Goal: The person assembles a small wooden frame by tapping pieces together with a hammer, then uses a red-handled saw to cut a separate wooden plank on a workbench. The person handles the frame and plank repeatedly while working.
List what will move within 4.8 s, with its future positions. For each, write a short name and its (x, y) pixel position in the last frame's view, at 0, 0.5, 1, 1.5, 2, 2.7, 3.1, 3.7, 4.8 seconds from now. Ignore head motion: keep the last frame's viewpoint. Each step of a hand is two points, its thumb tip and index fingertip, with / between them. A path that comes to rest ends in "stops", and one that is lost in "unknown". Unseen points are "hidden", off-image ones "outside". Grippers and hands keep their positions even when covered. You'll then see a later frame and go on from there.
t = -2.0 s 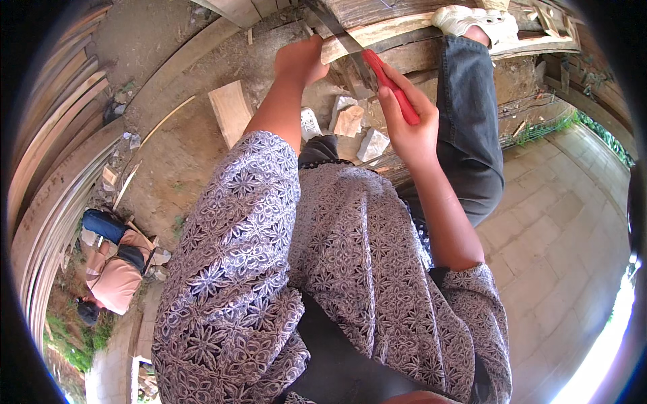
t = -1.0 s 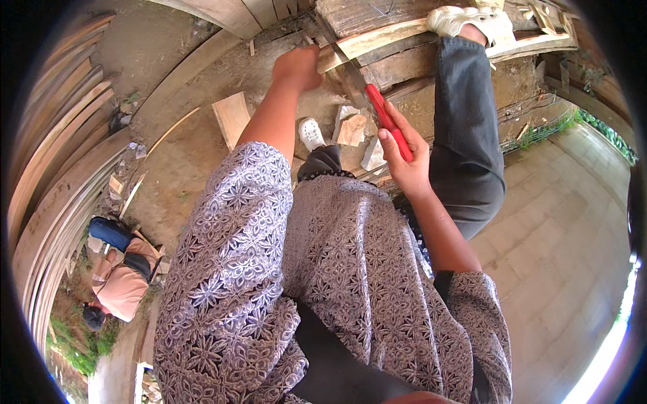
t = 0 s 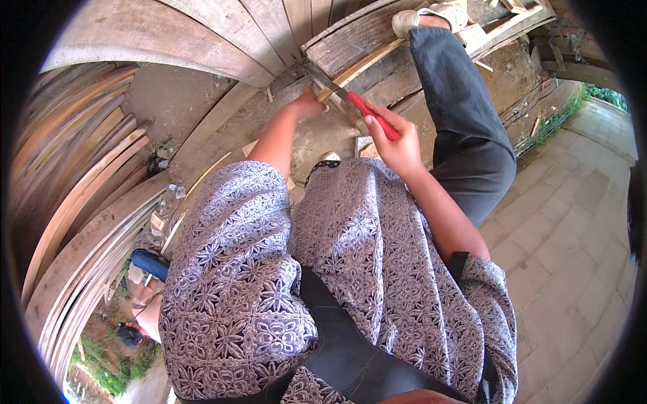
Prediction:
red-handled hand saw: (349, 96) (346, 94) (358, 100) (348, 97) (337, 86) (372, 110) (366, 116) (356, 100) (340, 83)
right hand: (368, 120)/(370, 105) (364, 119)/(366, 104) (380, 120)/(379, 103) (367, 126)/(366, 107) (355, 103)/(356, 90) (398, 133)/(398, 118) (396, 145)/(394, 125) (382, 122)/(382, 108) (357, 105)/(357, 91)

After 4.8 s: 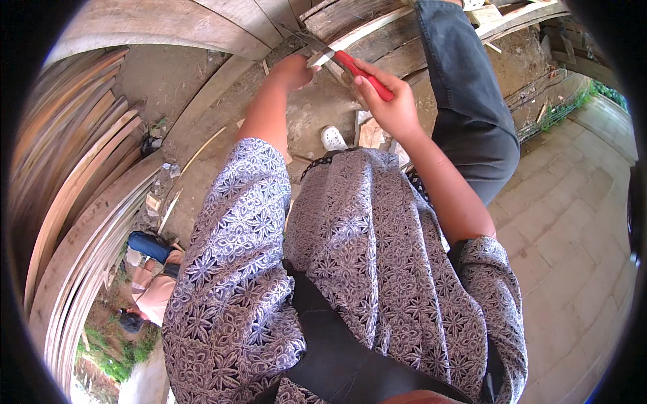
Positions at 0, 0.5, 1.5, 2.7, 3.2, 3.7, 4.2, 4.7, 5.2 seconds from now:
red-handled hand saw: (337, 57) (346, 72) (349, 78) (350, 77) (340, 66) (349, 74) (372, 91) (487, 61) (377, 89)
narrow pale wooden plank: (364, 31) (369, 41) (374, 45) (373, 48) (375, 44) (379, 48) (384, 56) (377, 61) (360, 47)
left hand: (321, 69)/(304, 77) (318, 80)/(313, 75) (332, 84)/(323, 78) (338, 96)/(323, 85) (339, 95)/(331, 90) (348, 101)/(338, 102) (359, 113)/(355, 110) (356, 112)/(348, 110) (333, 96)/(317, 79)
right hand: (356, 81)/(356, 66) (370, 98)/(369, 80) (373, 100)/(371, 82) (371, 108)/(374, 87) (359, 88)/(361, 70) (368, 97)/(368, 73) (399, 120)/(398, 94) (535, 133)/(542, 83) (402, 127)/(408, 102)

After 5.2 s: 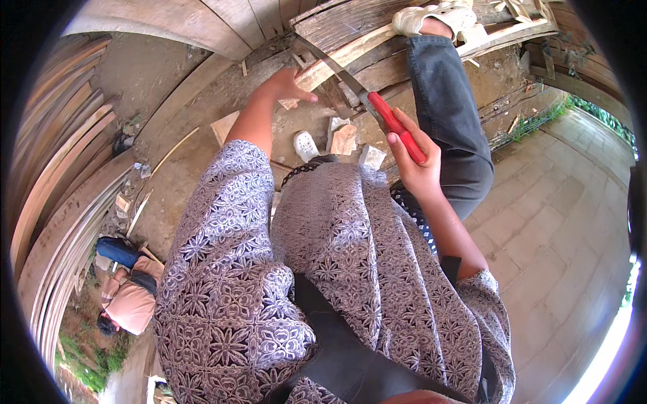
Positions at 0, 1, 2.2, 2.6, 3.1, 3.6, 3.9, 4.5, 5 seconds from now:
red-handled hand saw: (367, 97) (340, 82) (357, 103) (334, 72) (330, 70) (332, 76) (315, 50) (350, 92) (354, 96)
narrow pale wooden plank: (349, 54) (346, 41) (345, 46) (346, 46) (349, 40) (354, 47) (333, 62) (364, 43) (359, 43)
left hand: (316, 100)/(301, 81) (303, 78)/(288, 68) (305, 74)/(292, 68) (307, 74)/(292, 69) (296, 76)/(288, 60) (306, 83)/(306, 76) (314, 78)/(312, 69) (315, 89)/(312, 78) (309, 89)/(305, 78)
right hand: (389, 136)/(396, 112) (357, 120)/(366, 97) (379, 145)/(386, 115) (350, 102)/(354, 80) (345, 102)/(351, 82) (352, 97)/(355, 79) (320, 37)/(327, 22) (368, 133)/(371, 115) (371, 138)/(373, 127)

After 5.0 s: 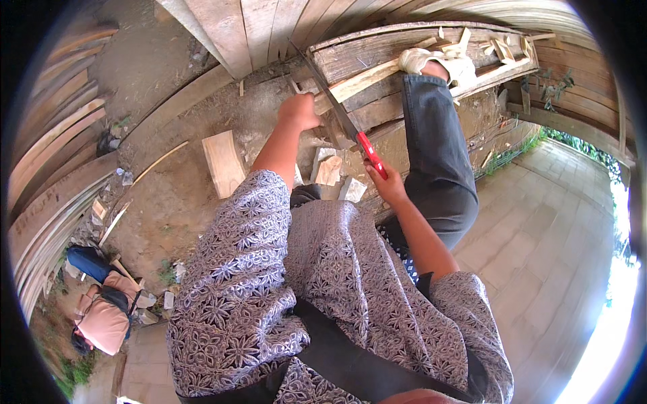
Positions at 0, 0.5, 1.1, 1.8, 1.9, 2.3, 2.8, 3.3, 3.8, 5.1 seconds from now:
red-handled hand saw: (353, 129) (347, 126) (351, 122) (350, 108) (350, 113) (341, 98) (340, 97) (342, 97) (387, 120) (386, 132)
narrow pale wooden plank: (364, 80) (362, 80) (364, 80) (358, 78) (358, 77) (354, 69) (348, 68) (356, 76) stops
left hand: (313, 118)/(309, 107) (314, 118)/(307, 108) (315, 117)/(308, 107) (307, 109)/(305, 104) (303, 106)/(302, 102) (301, 97)/(294, 95) (302, 101)/(290, 98) (300, 106)/(296, 104) (303, 105)/(301, 103) (304, 106)/(303, 102)
right hand: (366, 169)/(367, 159) (362, 167)/(358, 158) (367, 162)/(370, 154) (369, 141)/(373, 118) (367, 147)/(372, 124) (357, 133)/(361, 111) (354, 130)/(360, 109) (358, 126)/(363, 108) (415, 155)/(419, 133) (412, 168)/(416, 146)

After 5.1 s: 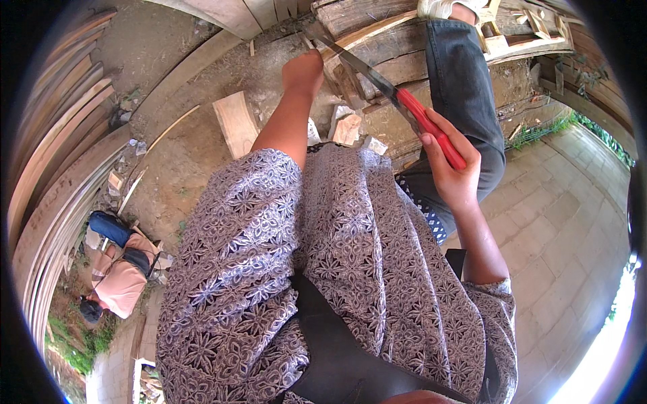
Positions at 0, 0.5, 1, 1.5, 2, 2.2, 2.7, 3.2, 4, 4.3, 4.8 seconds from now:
red-handled hand saw: (395, 96) (390, 81) (362, 71) (359, 56) (356, 56) (358, 59) (346, 60) (357, 93) (366, 80) (369, 88) (373, 96)
narrow pale wooden plank: (371, 31) (369, 33) (368, 32) (367, 26) (363, 31) (369, 31) (390, 53) (370, 45) stops
left hand: (311, 65)/(311, 62) (311, 66)/(312, 63) (305, 65)/(305, 65) (318, 65)/(311, 65) (321, 75)/(312, 58) (324, 72)/(312, 52) (314, 90)/(313, 71) (324, 86)/(321, 69) (319, 70)/(309, 63) (314, 66)/(305, 61) (314, 67)/(302, 61)
right hand: (423, 138)/(430, 113) (415, 115)/(418, 93) (383, 102)/(386, 83) (374, 88)/(379, 68) (375, 82)/(378, 65) (373, 86)/(379, 70) (348, 75)/(353, 60) (369, 136)/(376, 109) (384, 115)/(391, 95) (387, 123)/(393, 104) (388, 134)/(396, 112)

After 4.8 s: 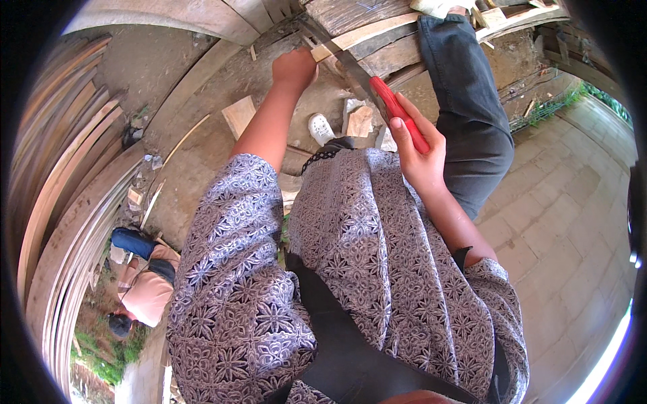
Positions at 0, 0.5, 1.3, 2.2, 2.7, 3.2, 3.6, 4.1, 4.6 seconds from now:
red-handled hand saw: (371, 83) (381, 79) (391, 89) (353, 43) (377, 68) (395, 83) (379, 74) (357, 50) (347, 43)
narrow pale wooden plank: (366, 33) (376, 24) (372, 27) (381, 29) (378, 34) (379, 37) (379, 39) (384, 31) (378, 25)
left hand: (314, 62)/(302, 58) (319, 55)/(313, 53) (319, 60)/(312, 56) (325, 62)/(319, 60) (340, 70)/(319, 58) (350, 72)/(330, 69) (351, 71)/(334, 69) (348, 69)/(329, 67) (334, 77)/(321, 60)
right hand: (391, 119)/(398, 97) (402, 114)/(408, 93) (418, 127)/(423, 105) (373, 66)/(376, 50) (405, 97)/(408, 75) (427, 123)/(430, 96) (412, 108)/(414, 81) (377, 61)/(380, 48) (363, 52)/(367, 41)

